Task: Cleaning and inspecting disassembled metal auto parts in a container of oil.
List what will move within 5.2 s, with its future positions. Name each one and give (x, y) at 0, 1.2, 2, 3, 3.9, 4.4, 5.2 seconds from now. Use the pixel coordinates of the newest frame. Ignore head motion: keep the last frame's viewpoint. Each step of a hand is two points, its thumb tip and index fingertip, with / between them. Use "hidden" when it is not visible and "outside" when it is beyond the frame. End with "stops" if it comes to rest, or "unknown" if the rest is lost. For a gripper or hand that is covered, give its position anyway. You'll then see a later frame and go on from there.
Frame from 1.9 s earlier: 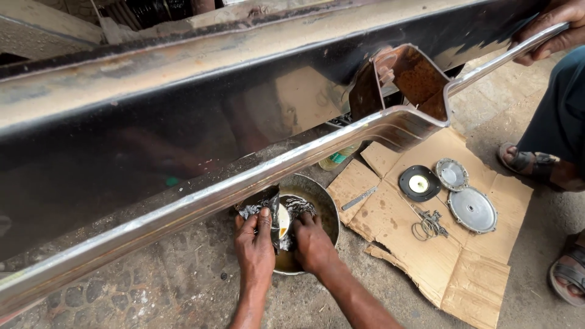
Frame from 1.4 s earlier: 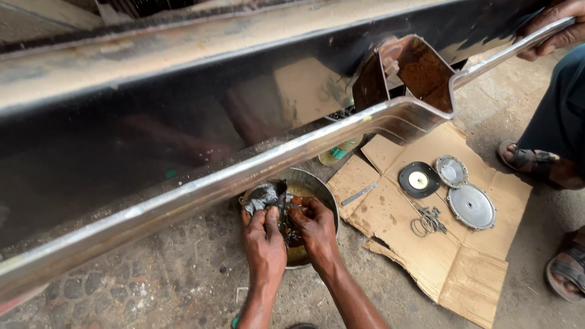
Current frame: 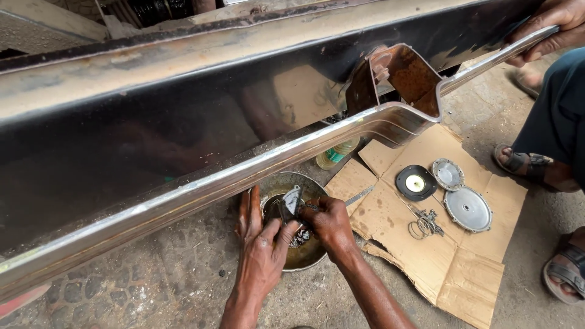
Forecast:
round black rubber diaphragm with metal centre disc and eyelet rim: (287, 212) (271, 214) (282, 219) (266, 220) (272, 211) (279, 219) (286, 214)
left hand: (293, 224)/(283, 231) (258, 231)/(257, 202) (275, 237)/(284, 216) (258, 225)/(258, 208) (257, 205)/(260, 197) (265, 207)/(270, 200) (270, 218)/(278, 204)
right hand: (303, 211)/(303, 212) (311, 233)/(300, 221) (285, 213)/(293, 206) (302, 218)/(307, 200) (296, 247)/(290, 225) (286, 213)/(286, 201) (293, 227)/(290, 213)

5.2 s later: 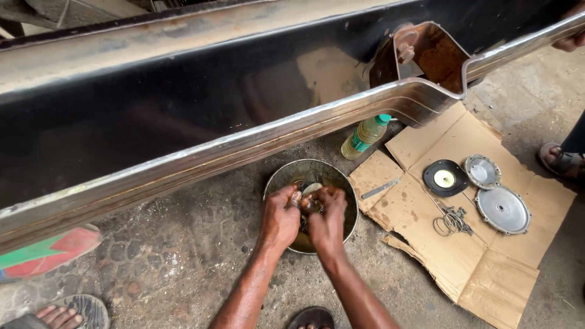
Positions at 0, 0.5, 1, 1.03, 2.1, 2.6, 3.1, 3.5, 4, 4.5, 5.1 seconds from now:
round black rubber diaphragm with metal centre disc and eyelet rim: (308, 198) (308, 204) (304, 205) (305, 205) (306, 212) (301, 209) (306, 213) (308, 214) (301, 212) (289, 205) (307, 204)
left hand: (293, 200)/(301, 189) (293, 208)/(298, 189) (291, 210)/(299, 196) (291, 210)/(301, 198) (300, 229)/(301, 198) (279, 204)/(274, 192) (289, 206)/(291, 192) (293, 203)/(292, 190) (280, 189)/(289, 195) (285, 221)/(288, 200) (300, 233)/(305, 202)
right hand: (314, 212)/(312, 198) (311, 199)/(320, 189) (306, 202)/(312, 190) (312, 202)/(317, 189) (315, 197)/(308, 192) (333, 200)/(334, 185) (325, 200)/(324, 202) (332, 198)/(325, 195) (326, 206)/(313, 194) (330, 232)/(324, 223) (318, 215)/(320, 191)

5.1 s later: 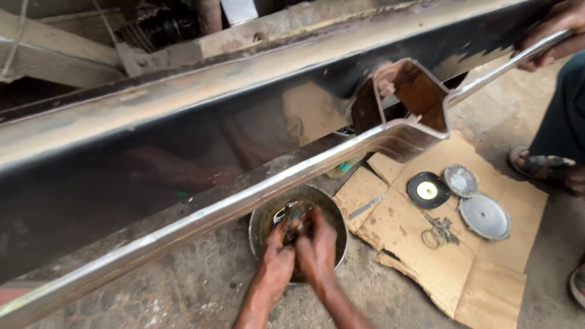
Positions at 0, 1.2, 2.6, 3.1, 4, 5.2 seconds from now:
round black rubber diaphragm with metal centre disc and eyelet rim: (295, 223) (292, 225) (279, 240) (291, 233) (285, 234) (269, 228)
left hand: (291, 253)/(293, 220) (284, 243)/(290, 226) (275, 235)/(277, 214) (287, 239)/(280, 214) (284, 248)/(284, 221) (263, 234)/(264, 215)
right hand: (308, 235)/(308, 208) (297, 205)/(296, 204) (288, 225)/(284, 213) (300, 207)/(298, 203) (297, 218)/(293, 213) (318, 244)/(312, 215)

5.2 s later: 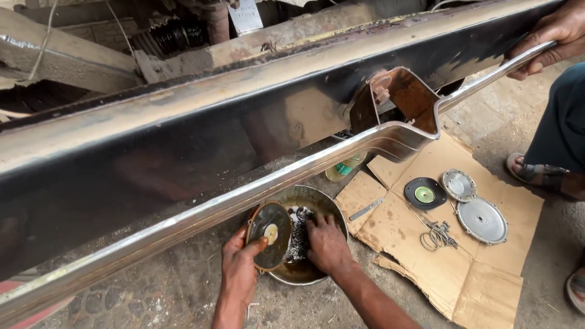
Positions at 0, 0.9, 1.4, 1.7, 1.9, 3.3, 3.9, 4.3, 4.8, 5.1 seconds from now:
round black rubber diaphragm with metal centre disc and eyelet rim: (270, 235) (286, 244) (284, 239) (287, 241) (293, 245) (292, 217) (286, 231) stops
left hand: (264, 241)/(264, 223) (275, 236)/(278, 230) (275, 224)/(264, 218) (273, 231)/(267, 218) (277, 226)/(287, 226) (276, 206)/(295, 199) (265, 215)/(285, 211) (264, 220)/(280, 209) (262, 217)/(280, 208) (266, 228)/(290, 221)
right hand: (318, 251)/(311, 222) (300, 222)/(299, 212) (312, 226)/(305, 207) (304, 220)/(305, 225) (305, 218)/(302, 225) (304, 210)/(305, 188) (297, 238)/(294, 232) (305, 235)/(306, 233) (285, 258)/(286, 252) (277, 253)/(284, 249)

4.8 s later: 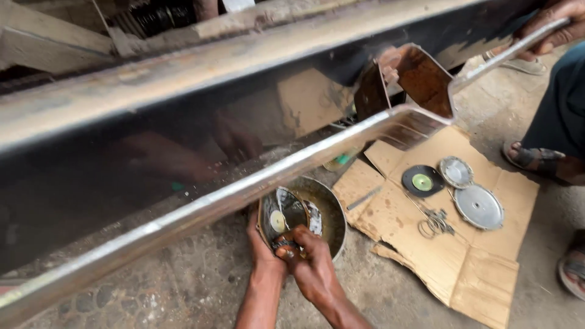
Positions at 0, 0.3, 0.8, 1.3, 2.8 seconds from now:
left hand: (255, 208)/(274, 199) (259, 220)/(284, 212) (261, 225)/(285, 221) (267, 211)/(297, 208) (250, 214)/(272, 204)
right hand: (280, 251)/(280, 244) (271, 245)/(278, 241) (277, 249)/(282, 248) (277, 207)/(279, 199) (288, 209)/(292, 206)

